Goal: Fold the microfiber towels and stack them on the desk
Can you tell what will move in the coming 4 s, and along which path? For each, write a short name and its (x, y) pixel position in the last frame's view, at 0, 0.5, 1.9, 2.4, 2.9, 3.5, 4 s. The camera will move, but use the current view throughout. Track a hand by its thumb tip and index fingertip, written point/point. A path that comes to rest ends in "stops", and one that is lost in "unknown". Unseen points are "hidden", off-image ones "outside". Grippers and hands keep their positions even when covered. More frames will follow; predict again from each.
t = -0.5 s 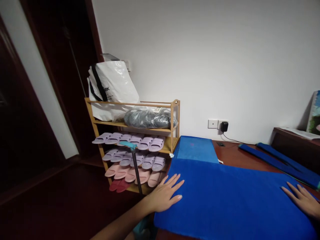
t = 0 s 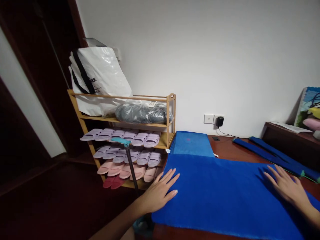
dark blue microfiber towel: (225, 195) (225, 195) (233, 192) (231, 190) (230, 193) (237, 166) (226, 152)
left hand: (176, 192)/(181, 175) (176, 199)/(182, 180) (225, 156)/(224, 152) (228, 156)/(226, 152) (220, 134)/(219, 136) (198, 110)/(193, 111) unknown

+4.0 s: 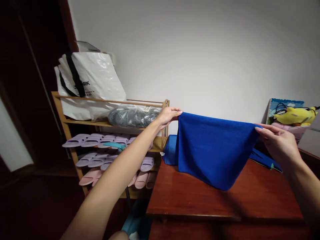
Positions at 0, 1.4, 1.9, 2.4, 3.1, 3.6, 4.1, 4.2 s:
dark blue microfiber towel: (215, 150) (205, 160) (193, 186) (190, 173) stops

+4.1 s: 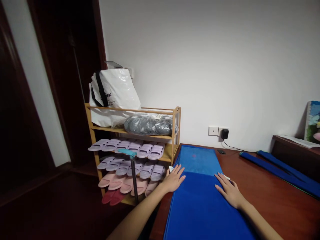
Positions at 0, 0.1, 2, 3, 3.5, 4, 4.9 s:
dark blue microfiber towel: (202, 208) (202, 208) (209, 222) (212, 194) (204, 190) (201, 186) (200, 188)
left hand: (185, 175)/(185, 168) (185, 181)/(185, 172) (165, 168)/(168, 168) (175, 129)/(174, 133) (183, 144)/(181, 143) (183, 155)/(181, 153) (191, 160)/(187, 156)
right hand: (217, 186)/(215, 175) (219, 194)/(217, 180) (277, 206)/(273, 199) (269, 142)/(266, 144) (225, 151)/(226, 155) (218, 160)/(220, 164) (208, 165)/(212, 161)

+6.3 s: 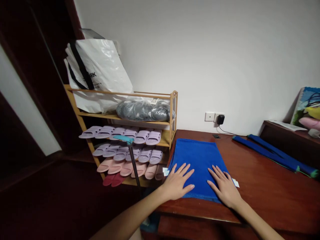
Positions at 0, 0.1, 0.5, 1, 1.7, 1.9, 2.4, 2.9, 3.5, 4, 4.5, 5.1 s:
dark blue microfiber towel: (198, 167) (198, 167) (197, 160) (194, 145) stops
blue towel with green trim: (264, 153) (264, 153) (264, 153) (264, 153) (264, 153) (264, 153) (264, 153) (264, 153) (261, 151) (257, 153) (238, 183) (226, 191)
left hand: (194, 189)/(196, 171) (195, 185)/(196, 170) (196, 181)/(198, 167) unknown
right hand: (209, 185)/(208, 170) (208, 182)/(209, 169) (203, 179)/(204, 165) (198, 157)/(200, 149) (201, 157)/(202, 149) (201, 158)/(202, 150) (266, 160)/(272, 156) (271, 164)/(277, 167) (271, 162)/(281, 159) (269, 167)/(271, 169) (239, 195)/(235, 190) (245, 197)/(238, 181)

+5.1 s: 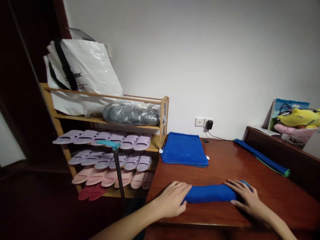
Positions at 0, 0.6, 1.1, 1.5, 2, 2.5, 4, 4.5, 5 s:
blue towel with green trim: (213, 193) (206, 185) (199, 184) (195, 175) (211, 183) (219, 186) (218, 180) (219, 193) (210, 196)
left hand: (186, 205)/(194, 188) (188, 150)/(195, 145) (196, 183)/(198, 170) (191, 181)/(196, 178) (197, 191)/(199, 187) (204, 195)/(206, 191) (215, 185)/(213, 186) (183, 182)/(182, 188) (179, 178)/(185, 175)

